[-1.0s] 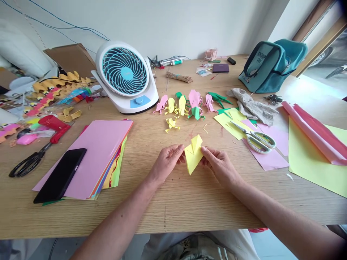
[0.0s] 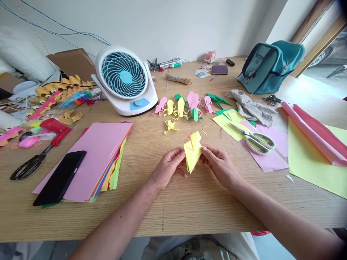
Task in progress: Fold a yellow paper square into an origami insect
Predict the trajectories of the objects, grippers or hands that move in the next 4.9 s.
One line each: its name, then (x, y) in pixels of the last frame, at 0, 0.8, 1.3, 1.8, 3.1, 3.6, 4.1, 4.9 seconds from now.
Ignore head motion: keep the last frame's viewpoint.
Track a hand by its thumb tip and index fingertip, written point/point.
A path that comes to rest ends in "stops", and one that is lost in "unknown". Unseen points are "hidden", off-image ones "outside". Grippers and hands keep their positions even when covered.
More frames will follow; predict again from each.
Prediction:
folded yellow origami paper: (193, 151) (195, 155) (193, 147) (190, 157) (189, 165) (190, 169) (191, 168) (191, 166)
left hand: (190, 153)/(193, 155) (196, 161)/(190, 153) (192, 159)/(186, 153) (190, 153)/(187, 153) (186, 155)/(186, 149) (182, 160)/(191, 161) (187, 164)/(188, 164) (187, 161)/(187, 164)
right hand: (201, 147)/(195, 155) (199, 149)/(189, 148) (195, 154)/(196, 137) (195, 158)/(191, 144) (195, 163)/(188, 160) (195, 165)/(192, 168) (197, 160)/(194, 164) (199, 160)/(198, 163)

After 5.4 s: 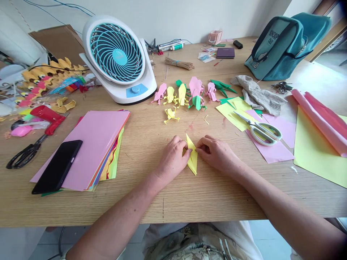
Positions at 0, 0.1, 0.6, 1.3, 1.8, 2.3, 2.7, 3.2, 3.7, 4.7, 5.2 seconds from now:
folded yellow origami paper: (192, 155) (192, 155) (192, 155) (194, 157) (195, 155) (200, 152) (202, 162) (202, 162) (203, 160) (199, 162) (197, 161)
left hand: (189, 149)/(187, 154) (189, 149)/(187, 153) (187, 148)/(186, 146) (188, 154)/(192, 153) (189, 162)/(198, 153) (192, 162)/(202, 153) (195, 174)/(205, 165) (200, 178)/(205, 165) (203, 181)/(205, 166) (188, 161)/(199, 154) (188, 162)/(197, 155)
right hand: (199, 149)/(199, 151) (198, 148)/(199, 151) (199, 148)/(199, 149) (200, 148)/(196, 150) (206, 141)/(202, 143) (209, 144)/(200, 143) (210, 160)/(200, 159) (208, 161)/(197, 147) (208, 156)/(198, 142) (208, 159)/(194, 150) (205, 160)/(193, 151)

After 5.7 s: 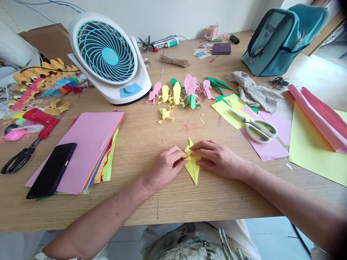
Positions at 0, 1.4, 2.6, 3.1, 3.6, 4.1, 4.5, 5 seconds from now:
left hand: (185, 160)/(188, 161) (184, 160)/(189, 158) (180, 168)/(190, 157) (184, 175)/(190, 152) (187, 180)/(191, 152) (187, 176)/(193, 150) (191, 177)/(196, 149) (195, 157)/(196, 138)
right hand: (198, 161)/(190, 157) (197, 160)/(184, 155) (202, 160)/(189, 158) (203, 159)/(191, 155) (200, 166)/(192, 160) (193, 176)/(189, 161) stops

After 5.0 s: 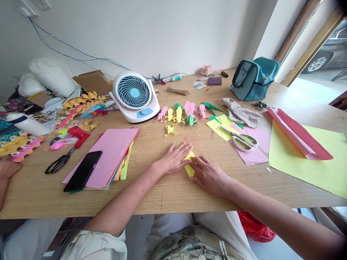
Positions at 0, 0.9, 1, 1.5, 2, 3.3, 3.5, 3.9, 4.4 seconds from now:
folded yellow origami paper: (189, 164) (190, 161) (190, 159) (188, 147) (190, 147) (188, 150) (190, 151) (185, 147) (182, 146)
left hand: (192, 162)/(194, 147) (189, 158)/(185, 158) (189, 156)/(187, 156) (187, 145)/(184, 143) (190, 149)/(189, 145) (190, 148)/(187, 150) (191, 150)/(187, 152) (187, 145)/(185, 148) (184, 142)/(183, 146)
right hand: (190, 178)/(188, 165) (197, 159)/(198, 160) (197, 157)/(198, 159) (190, 144)/(192, 141) (190, 147)/(195, 150) (183, 158)/(191, 162) (183, 159)/(194, 163) (183, 160)/(188, 165) (184, 154)/(187, 165)

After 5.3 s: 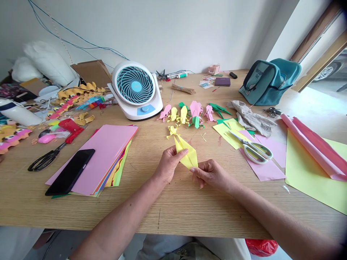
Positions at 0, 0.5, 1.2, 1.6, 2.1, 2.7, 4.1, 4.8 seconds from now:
folded yellow origami paper: (188, 154) (194, 165) (194, 167) (195, 167) (195, 172) (194, 172) (195, 177) (194, 173)
left hand: (191, 150)/(188, 153) (200, 163)/(197, 163) (199, 166)/(193, 168) (197, 165)/(192, 160) (198, 170)/(194, 164) (197, 171)/(197, 166) (196, 187)/(196, 181) (193, 184)/(193, 188)
right hand: (188, 170)/(194, 182) (199, 165)/(206, 173) (197, 162)/(202, 163) (202, 158)/(201, 152) (202, 182)/(197, 180) (197, 182)/(196, 184) (200, 184)/(200, 182) (200, 182)/(202, 186)

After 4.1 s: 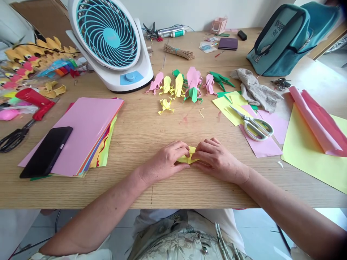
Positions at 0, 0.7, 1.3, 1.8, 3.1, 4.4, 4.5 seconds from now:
left hand: (189, 165)/(190, 160) (186, 162)/(187, 166) (184, 160)/(184, 163) (184, 157)/(185, 159) (186, 158)/(185, 161) (191, 160)/(189, 162) (191, 160)/(189, 162)
right hand: (193, 163)/(193, 161) (194, 161)/(196, 164) (195, 159)/(195, 163) (194, 158)/(194, 160) (194, 159)/(196, 162) (204, 157)/(205, 161) (205, 156)/(207, 160)

